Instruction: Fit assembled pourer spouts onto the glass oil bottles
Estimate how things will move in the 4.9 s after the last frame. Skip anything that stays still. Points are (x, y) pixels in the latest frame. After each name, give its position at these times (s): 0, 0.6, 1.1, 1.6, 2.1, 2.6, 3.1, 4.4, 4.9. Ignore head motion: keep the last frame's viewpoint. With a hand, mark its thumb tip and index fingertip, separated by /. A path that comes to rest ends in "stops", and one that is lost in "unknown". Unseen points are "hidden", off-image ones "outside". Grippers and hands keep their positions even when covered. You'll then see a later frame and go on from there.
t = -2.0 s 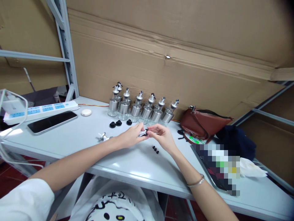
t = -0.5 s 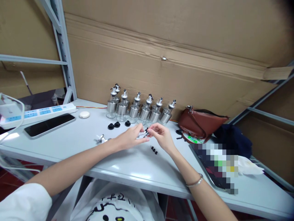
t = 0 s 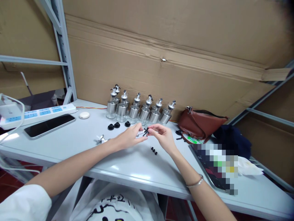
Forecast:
left hand: (148, 138)/(141, 134) (144, 139)/(141, 135) (146, 141)/(140, 137) (146, 142)/(139, 135) (145, 141)/(139, 135) (142, 140)/(139, 137) (143, 141)/(140, 139) (144, 132)/(145, 133) (145, 132)/(143, 134)
right hand: (148, 130)/(148, 130) (144, 138)/(146, 133) (145, 139)/(146, 136) (144, 138)/(145, 135) (143, 138)/(145, 135) (143, 139)/(143, 136) (143, 139)/(144, 137) (147, 133)/(147, 130) (146, 136)/(147, 131)

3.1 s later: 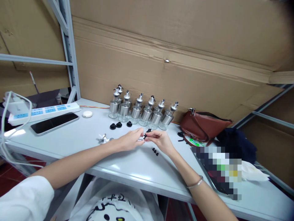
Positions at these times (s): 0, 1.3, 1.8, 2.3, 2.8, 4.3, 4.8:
silver pourer spout: (141, 138) (143, 131) (144, 132) (143, 134) (144, 133) (135, 123) (134, 116)
glass oil bottle with steel sleeve: hidden hidden hidden hidden hidden (200, 92) (139, 140)
left hand: (144, 141)/(141, 139) (146, 132)/(146, 133) (146, 133)/(145, 134) (146, 134)/(144, 136) (147, 134)/(145, 134) (140, 119)/(139, 126) (132, 108)/(136, 114)
right hand: (145, 139)/(146, 137) (149, 133)/(148, 130) (148, 136)/(148, 131) (147, 138)/(149, 134) (147, 136)/(149, 132) (201, 89)/(206, 79) (143, 130)/(149, 115)

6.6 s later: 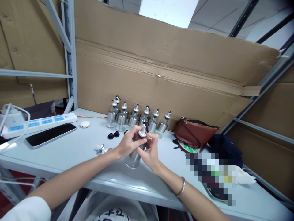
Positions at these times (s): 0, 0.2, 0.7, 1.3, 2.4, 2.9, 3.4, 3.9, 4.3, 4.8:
silver pourer spout: (143, 131) (150, 126) (171, 117) (168, 117) stops
black spout lever cap: (146, 127) (152, 120) (173, 113) (170, 113) stops
glass oil bottle with steel sleeve: (136, 152) (142, 149) (164, 131) (162, 128) stops
silver pourer spout: hidden hidden (110, 152) (110, 152) (111, 151) (143, 136) (144, 139) (141, 141) stops
small black plug: (151, 158) (151, 158) (151, 158) (151, 158) (151, 158) (151, 158) (151, 158) (150, 156) (146, 139) (145, 139)
left hand: (146, 139)/(144, 131) (145, 139)/(145, 123) (146, 162)/(146, 148) (147, 162)/(146, 151) unknown
right hand: (136, 145)/(145, 137) (146, 136)/(155, 129) (166, 120)/(171, 116) (166, 118)/(168, 117) (112, 148)/(108, 139) (146, 132)/(144, 133) (145, 141)/(144, 144) (151, 159)/(149, 156) (146, 142)/(146, 142) (145, 140)/(144, 139)

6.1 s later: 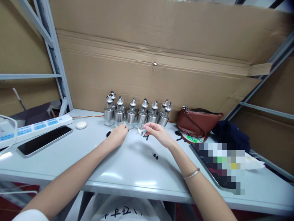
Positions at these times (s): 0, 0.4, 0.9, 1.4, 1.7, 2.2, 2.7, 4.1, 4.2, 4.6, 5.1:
silver pourer spout: (142, 131) (142, 129) (146, 128) (146, 129) (147, 128) (146, 128) (144, 128) (140, 134) (140, 134) (139, 135) (139, 130)
black rubber stopper: hidden hidden (136, 132) (140, 129) (142, 128) (141, 128) (138, 127) (140, 130) (139, 131) (139, 132) (138, 128)
left hand: (124, 132)/(128, 133) (124, 134)/(129, 135) (134, 136)/(140, 128) (136, 131)/(137, 128) (138, 129)/(139, 127) (138, 130)/(136, 128) (135, 127)/(135, 128) (140, 134)/(139, 129) (141, 134)/(138, 129) (139, 136)/(136, 131) (141, 132)/(139, 126)
right hand: (144, 127)/(143, 129) (145, 126)/(145, 128) (147, 128)/(150, 127) (147, 130)/(150, 128) (147, 130)/(149, 127) (146, 130)/(148, 125) (143, 129)/(146, 125) (140, 134)/(141, 129) (140, 135)/(142, 130) (139, 136)/(142, 132) (142, 129)/(140, 127)

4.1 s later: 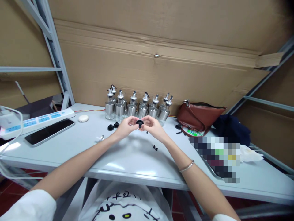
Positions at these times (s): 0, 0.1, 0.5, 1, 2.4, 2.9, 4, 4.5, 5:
black rubber stopper: (140, 123) (139, 123) (139, 124) (138, 120) (133, 125) (134, 126) hidden (131, 124) hidden
black spout lever cap: (145, 128) (145, 128) (145, 128) (145, 128) (143, 126) (141, 125) (140, 124) stops
left hand: (140, 126)/(139, 121) (141, 127)/(138, 122) (139, 128)/(136, 124) (141, 125)/(139, 119) (135, 130)/(139, 126) (135, 130)/(136, 125) (135, 129)/(139, 119) (136, 128)/(138, 116) (140, 129)/(140, 125)
right hand: (140, 126)/(142, 122) (140, 127)/(142, 123) (139, 128)/(142, 124) (142, 121)/(141, 119) (141, 122)/(142, 123) (142, 123)/(142, 123) (139, 129)/(141, 123) (136, 131)/(138, 124) (156, 88)/(155, 92)

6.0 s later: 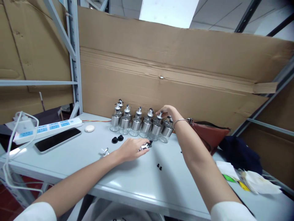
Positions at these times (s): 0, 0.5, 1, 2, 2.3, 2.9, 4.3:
silver pourer spout: (144, 147) (139, 135) (136, 127) (142, 127) (146, 127) (146, 129) (174, 115)
black rubber stopper: hidden hidden (134, 131) (144, 131) (145, 132) (146, 133) (172, 119)
black spout lever cap: (150, 145) (143, 131) (137, 122) (140, 121) (148, 122) (149, 125) (177, 110)
glass oil bottle with steel sleeve: hidden hidden (148, 144) (140, 152) (141, 150) (141, 151) (166, 131)
left hand: (147, 149)/(149, 144) (143, 138)/(140, 136) (138, 129)/(137, 124) (143, 133)/(140, 127) (149, 150)/(144, 124) (149, 150)/(146, 127) (148, 162)/(148, 151)

